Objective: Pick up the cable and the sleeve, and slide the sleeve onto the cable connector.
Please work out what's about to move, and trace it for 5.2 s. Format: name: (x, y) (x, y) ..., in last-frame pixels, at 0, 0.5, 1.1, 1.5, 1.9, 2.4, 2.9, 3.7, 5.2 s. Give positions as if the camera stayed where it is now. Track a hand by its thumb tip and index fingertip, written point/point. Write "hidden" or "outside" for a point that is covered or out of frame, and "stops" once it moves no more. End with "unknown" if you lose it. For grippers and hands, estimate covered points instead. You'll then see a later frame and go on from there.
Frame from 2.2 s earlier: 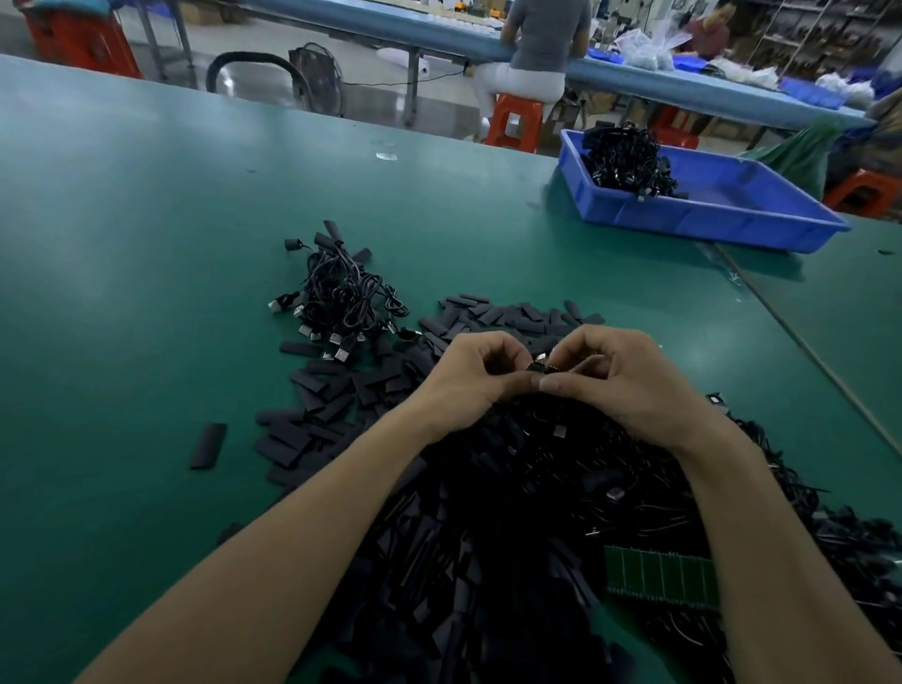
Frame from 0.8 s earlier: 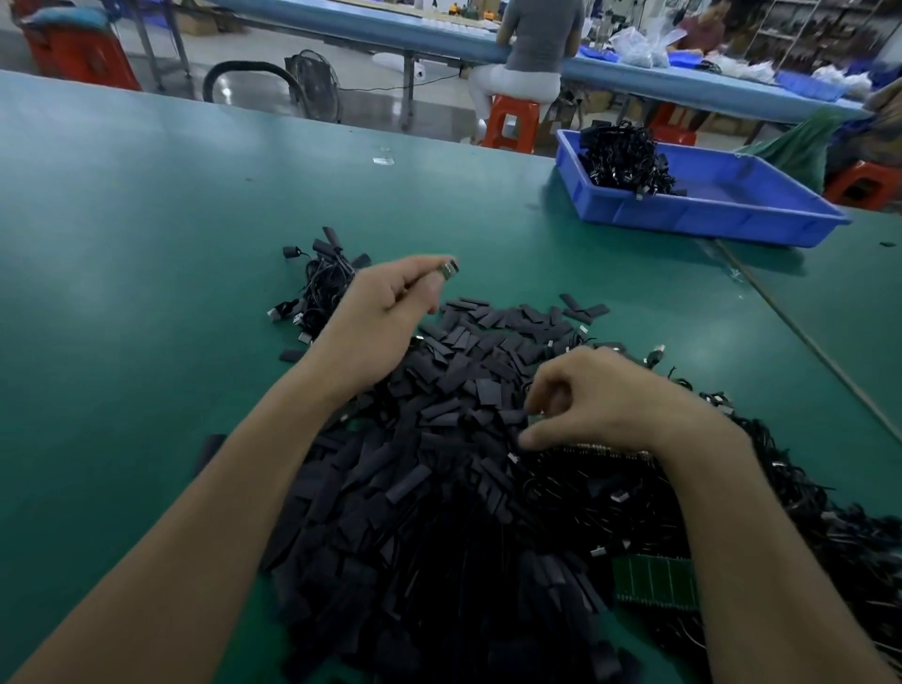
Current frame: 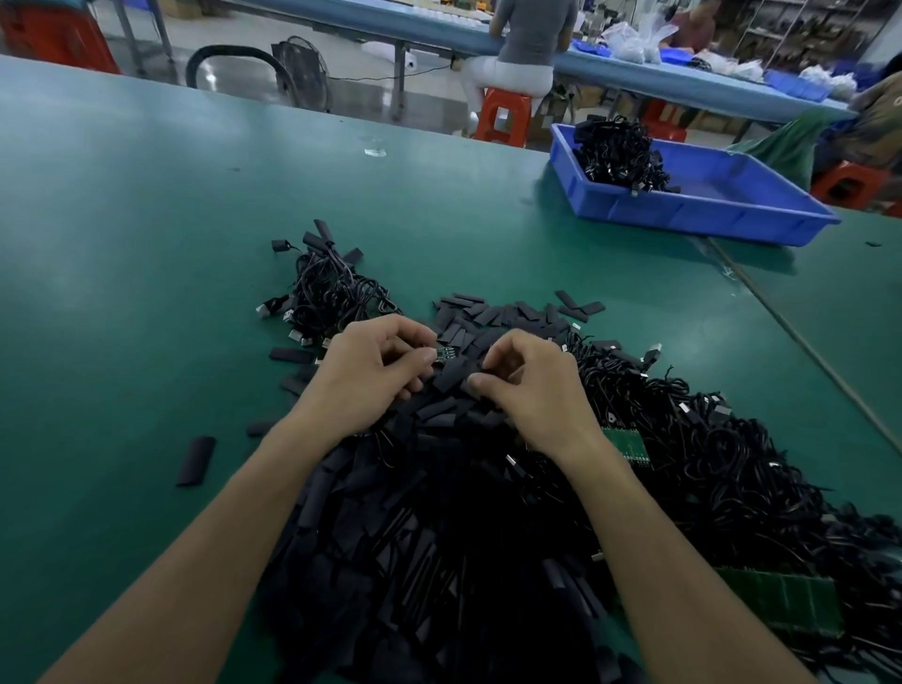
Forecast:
black cable with small circuit board connector: (443, 354) (457, 347) (469, 352) (474, 353) (468, 354) (469, 360) (466, 355) (473, 362) (467, 366)
flat black sleeve: hidden (490, 405) (526, 361) (525, 357) (510, 358) (504, 361) (506, 360) (509, 365) (499, 370)
left hand: (426, 351)/(433, 346) (441, 350)/(446, 346) (448, 354)/(455, 352) (455, 353)/(463, 352) (449, 350)/(459, 350) (463, 361)/(461, 352) (461, 355)/(454, 373) (465, 361)/(459, 380) (463, 361)/(456, 384)
right hand: (469, 381)/(488, 374) (470, 413)/(469, 391) (492, 361)/(501, 345) (496, 354)/(502, 338) (486, 367)/(493, 340) (477, 373)/(480, 348) (479, 366)/(488, 344) (488, 360)/(488, 351) (470, 373)/(477, 346)

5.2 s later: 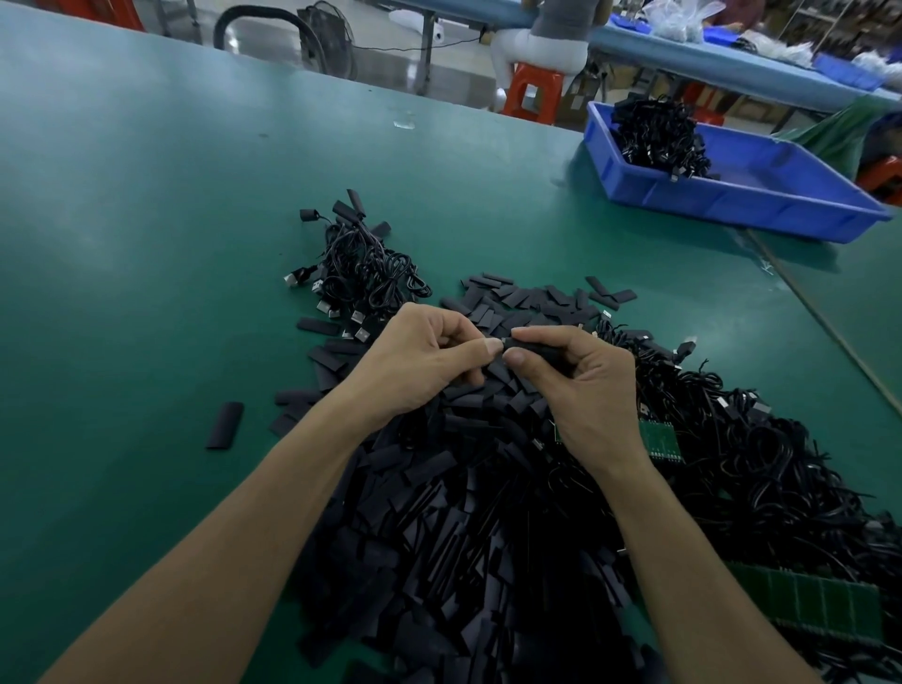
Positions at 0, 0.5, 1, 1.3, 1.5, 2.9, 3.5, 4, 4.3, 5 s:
black cable with small circuit board connector: (500, 346) (505, 345) (504, 342) (413, 245) (361, 212) hidden hidden hidden hidden hidden
flat black sleeve: (536, 351) (528, 327) (541, 322) (443, 210) (368, 180) hidden hidden hidden hidden hidden
black cable with small circuit board connector: hidden hidden hidden hidden hidden (568, 355) (498, 219) (488, 301) (473, 302) (496, 321)
flat black sleeve: hidden hidden hidden hidden hidden hidden hidden hidden (515, 357) (544, 326)
green circuit board strip with attached cables: (623, 437) (623, 437) (623, 437) (623, 437) (620, 433) (617, 354) (615, 434) (591, 420) stops
left hand: (496, 341)/(488, 364) (497, 345)/(504, 360) (504, 350)/(501, 360) (406, 253)/(423, 275) (367, 205)/(382, 206) (572, 350)/(575, 358) (479, 212)/(503, 214) (469, 309)/(484, 296) (455, 307)/(475, 293) (477, 323)/(485, 317)
right hand: (504, 353)/(515, 325) (518, 335)/(549, 298) (551, 319)/(567, 307) (539, 422)/(535, 367) (569, 462)/(543, 396) (574, 352)/(570, 362) (543, 401)/(568, 418) (503, 380)/(508, 375) (514, 358)/(518, 355) (526, 327)/(530, 312)

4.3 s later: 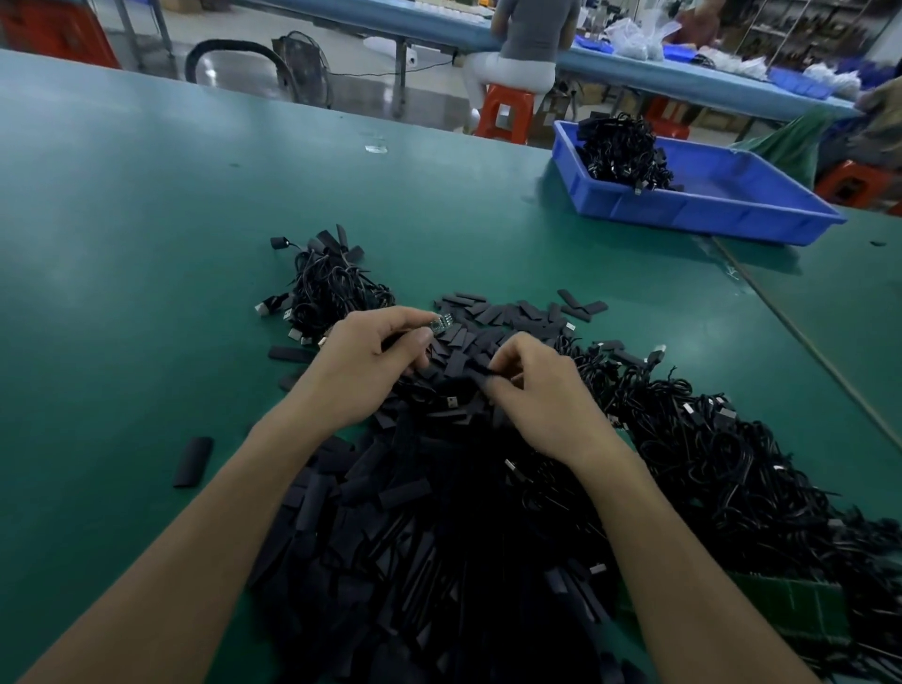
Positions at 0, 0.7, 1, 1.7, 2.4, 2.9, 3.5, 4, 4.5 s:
black cable with small circuit board connector: (441, 324) (463, 342) (470, 347) (473, 346) (474, 352) stops
flat black sleeve: (486, 377) (510, 346) (518, 348) (522, 351) (515, 355) (511, 351) (508, 355) stops
left hand: (423, 330)/(443, 316) (446, 345)/(453, 339) (452, 350)/(458, 343) (456, 349)/(462, 345) (454, 350)/(466, 346) (466, 349)/(450, 347) (462, 340)/(460, 373) (462, 345)/(457, 377) (460, 348)/(453, 382)
right hand: (486, 377)/(488, 374) (493, 347)/(496, 332) (495, 354)/(507, 327) (498, 353)/(504, 337) (494, 372)/(499, 337) (486, 356)/(491, 335) (483, 365)/(490, 337) (485, 359)/(490, 340) (481, 372)/(487, 342)

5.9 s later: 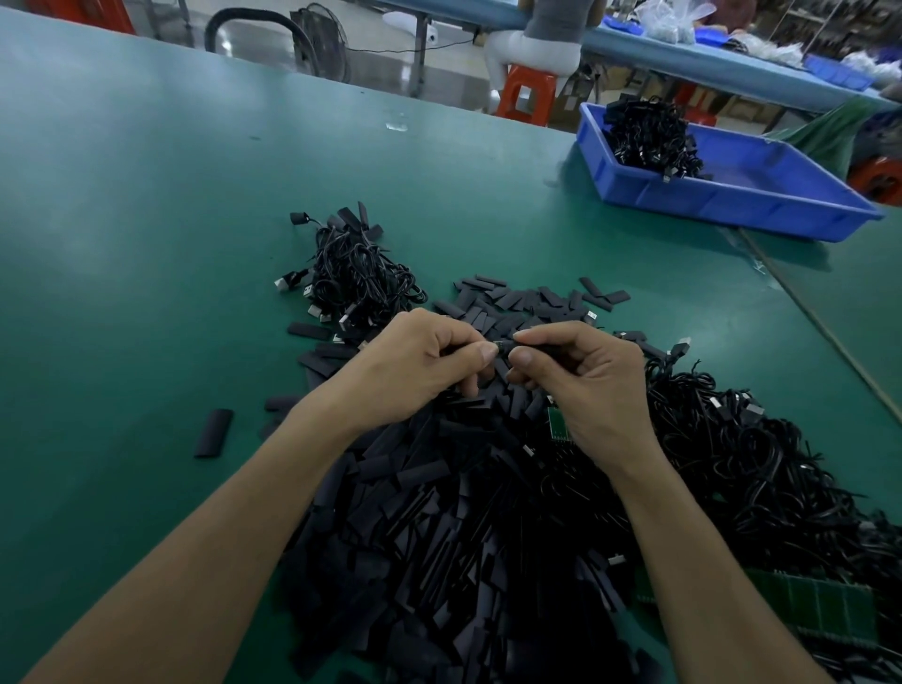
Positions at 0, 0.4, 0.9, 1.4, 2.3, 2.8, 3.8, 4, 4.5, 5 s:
black cable with small circuit board connector: (496, 347) (493, 348) (493, 357) (494, 359) (495, 353) (479, 324) hidden hidden hidden hidden
flat black sleeve: (537, 350) (537, 351) (536, 361) (530, 354) (512, 332) (525, 300) hidden hidden hidden hidden
black cable with small circuit board connector: hidden hidden hidden hidden hidden hidden (538, 353) (536, 352) (548, 349) (468, 295)
green circuit board strip with attached cables: (581, 427) (581, 427) (581, 427) (581, 427) (581, 427) (581, 427) (595, 356) (588, 354) (595, 350) (604, 366)
left hand: (490, 340)/(482, 381) (488, 343)/(480, 382) (486, 353)/(478, 388) (491, 351)/(484, 383) (504, 356)/(493, 392) (469, 330)/(462, 358) (557, 376)/(549, 356) (546, 370)/(533, 358) (548, 356)/(548, 360) (457, 246)/(468, 251)
right hand: (512, 352)/(518, 338) (521, 351)/(522, 336) (505, 360)/(507, 345) (503, 358)/(516, 316) (518, 335)/(524, 302) (545, 304)/(556, 290) (545, 353)/(548, 354) (549, 352)/(551, 356) (559, 348)/(559, 358) (560, 363)/(576, 363)

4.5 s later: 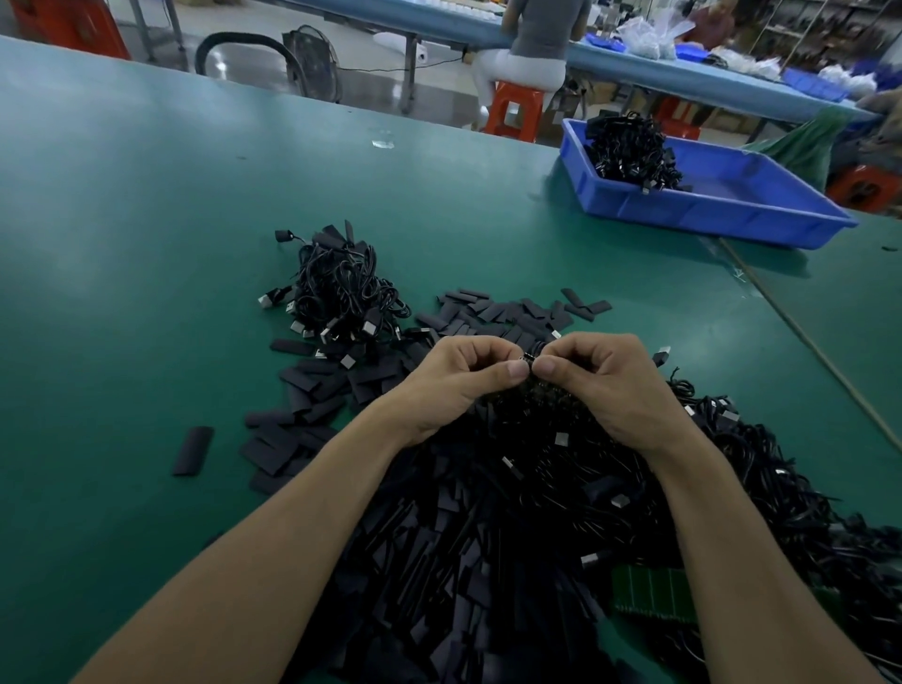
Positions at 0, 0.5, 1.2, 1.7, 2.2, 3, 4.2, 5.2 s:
black cable with small circuit board connector: (524, 361) (444, 310) (453, 328) (453, 346) (456, 348) (469, 354) (471, 371) (476, 369)
flat black sleeve: hidden hidden hidden (501, 387) (504, 365) (509, 357) (511, 373) (514, 370)
green circuit board strip with attached cables: (561, 362) (573, 378) hidden hidden (551, 450) stops
left hand: (525, 368)/(525, 372) (432, 262)/(442, 267) (432, 333)/(461, 312) (446, 337)/(451, 347) (443, 348)/(457, 343) (453, 348)/(466, 351) (457, 361)/(453, 354) (461, 362)/(457, 356)
right hand: (533, 360)/(534, 370) (536, 375)/(552, 375) (483, 427)/(479, 397) (490, 389)/(495, 383) (487, 371)/(485, 347) (490, 366)/(492, 336) (489, 389)/(485, 358) (491, 377)/(486, 357)

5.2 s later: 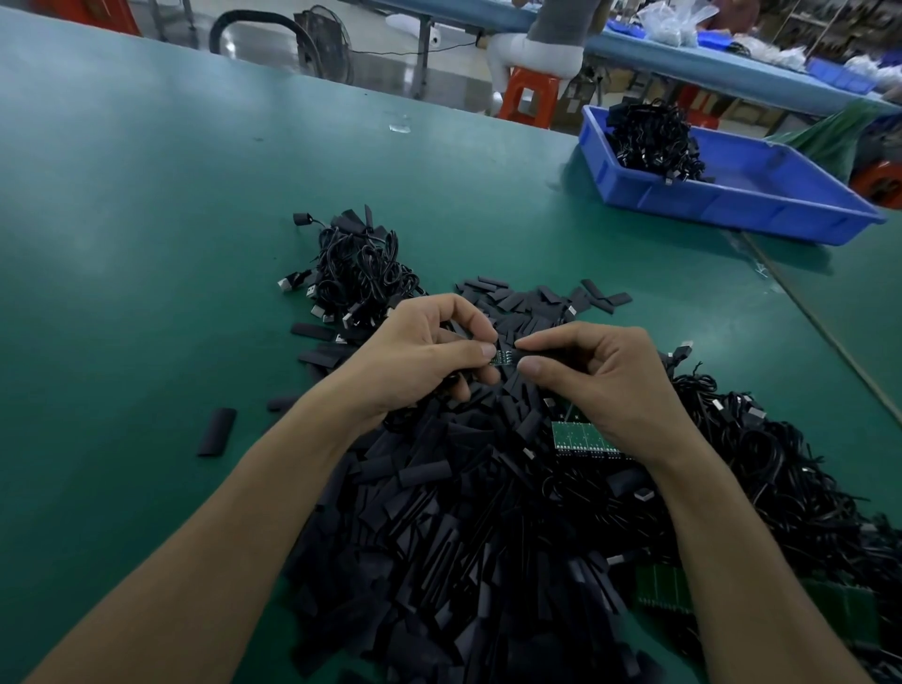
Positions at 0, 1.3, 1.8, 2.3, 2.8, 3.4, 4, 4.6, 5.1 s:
flat black sleeve: (545, 358) (550, 353) (543, 357) (550, 358) (548, 357) (535, 330) (526, 317) (538, 321) (530, 314)
left hand: (488, 348)/(485, 343) (488, 359)/(493, 353) (500, 340)/(500, 387) (502, 359)/(482, 380) (503, 358)/(484, 383) (505, 347)/(501, 373) (510, 344)/(508, 369) (511, 352)/(505, 358) (501, 336)/(498, 351)
right hand: (522, 364)/(516, 344) (528, 357)/(529, 336) (518, 365)/(521, 332) (527, 357)/(530, 343) (527, 358)/(526, 336) (532, 333)/(555, 305) (519, 327)/(543, 291) (529, 325)/(552, 299) (522, 328)/(546, 290)

